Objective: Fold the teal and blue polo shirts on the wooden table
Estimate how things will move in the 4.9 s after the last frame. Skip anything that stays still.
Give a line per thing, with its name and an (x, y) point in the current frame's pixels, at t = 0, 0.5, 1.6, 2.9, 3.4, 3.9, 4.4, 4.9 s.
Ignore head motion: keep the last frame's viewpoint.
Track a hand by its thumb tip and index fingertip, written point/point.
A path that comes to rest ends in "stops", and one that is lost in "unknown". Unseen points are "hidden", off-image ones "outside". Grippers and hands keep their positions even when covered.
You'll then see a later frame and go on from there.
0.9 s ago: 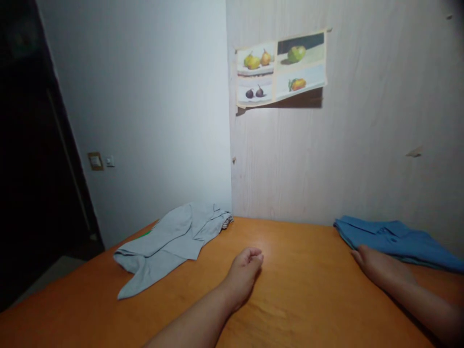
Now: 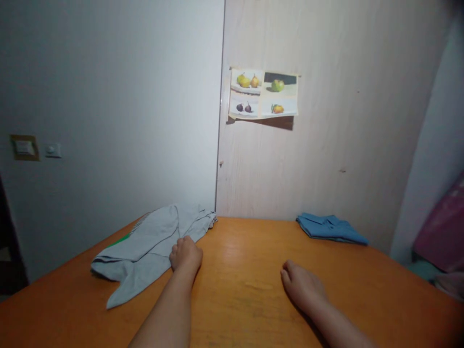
light grey polo shirt: (151, 247) (147, 248) (216, 276) (226, 285) (234, 280) (248, 296) (251, 276) hidden
left hand: (194, 248)/(191, 244) (186, 248)/(187, 248) (260, 260)/(258, 267) (235, 240)/(238, 242) (240, 236)/(242, 238) (269, 275)/(268, 259) (233, 238)/(230, 242) (276, 256)/(267, 263)
right hand: (286, 270)/(287, 273) (285, 270)/(284, 271) (277, 271)/(278, 272) (280, 251)/(281, 259) unknown

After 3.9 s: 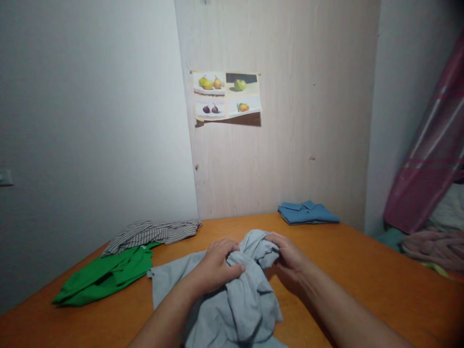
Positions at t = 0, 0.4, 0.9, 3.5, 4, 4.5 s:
light grey polo shirt: (229, 294) (233, 273) hidden (231, 279) (232, 290) (244, 275)
left hand: (242, 269)/(242, 254) (210, 240)/(207, 244) (243, 250)/(238, 258) (215, 233)/(209, 225) (238, 259)/(236, 262) (238, 259)/(234, 251)
right hand: (262, 239)/(260, 240) (276, 226)/(268, 229) unknown

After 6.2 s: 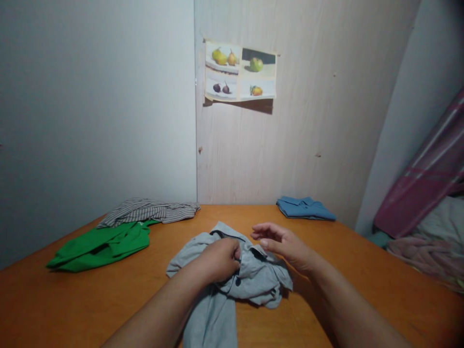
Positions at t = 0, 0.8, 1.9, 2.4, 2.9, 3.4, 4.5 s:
left hand: (234, 267)/(238, 264) (231, 269)/(236, 267) (241, 250)/(240, 249) (247, 253)/(246, 249) (248, 250)/(246, 247) (250, 252)/(247, 249) (244, 250)/(241, 241)
right hand: (260, 244)/(254, 231) (252, 270)/(246, 266) (251, 251)/(249, 252) (249, 251)/(248, 252) (250, 249)/(251, 247) (252, 249)/(251, 243) (250, 251)/(248, 250)

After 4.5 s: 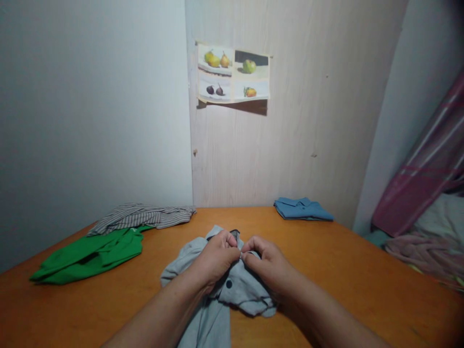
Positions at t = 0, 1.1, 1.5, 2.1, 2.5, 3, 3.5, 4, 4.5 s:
left hand: (239, 256)/(236, 246) (238, 262)/(242, 257) (240, 261)/(241, 255) (240, 257)/(237, 248) (240, 257)/(237, 245) stops

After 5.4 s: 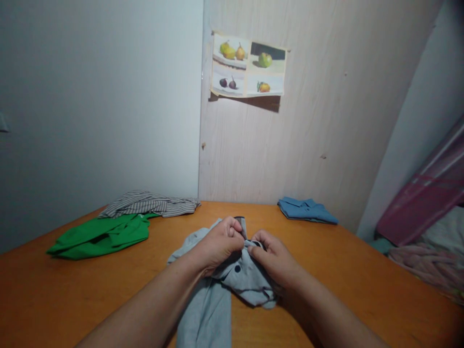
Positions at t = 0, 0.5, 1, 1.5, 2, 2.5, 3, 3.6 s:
left hand: (244, 249)/(241, 232) (243, 245)/(241, 229) (242, 248)/(240, 232) (248, 246)/(243, 234) (249, 245)/(246, 234) (246, 243)/(244, 232) (246, 246)/(244, 234) (249, 242)/(250, 242)

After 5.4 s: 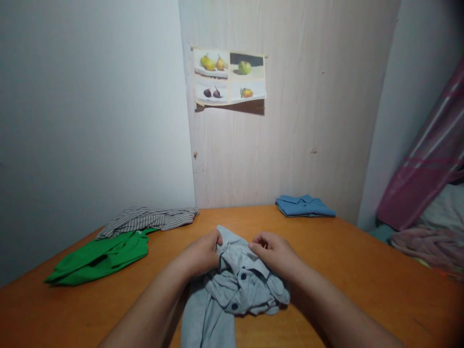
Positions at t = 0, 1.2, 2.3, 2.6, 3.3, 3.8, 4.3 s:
light grey polo shirt: (229, 285) (231, 274) (226, 281) stops
left hand: (232, 262)/(225, 247) (215, 232)/(211, 238) (214, 228)/(221, 224) unknown
right hand: (250, 245)/(254, 249) (269, 228)/(269, 217) (248, 250)/(251, 258) (248, 263)/(250, 262) (245, 263)/(259, 274) (246, 258)/(255, 266) (246, 259)/(248, 264)

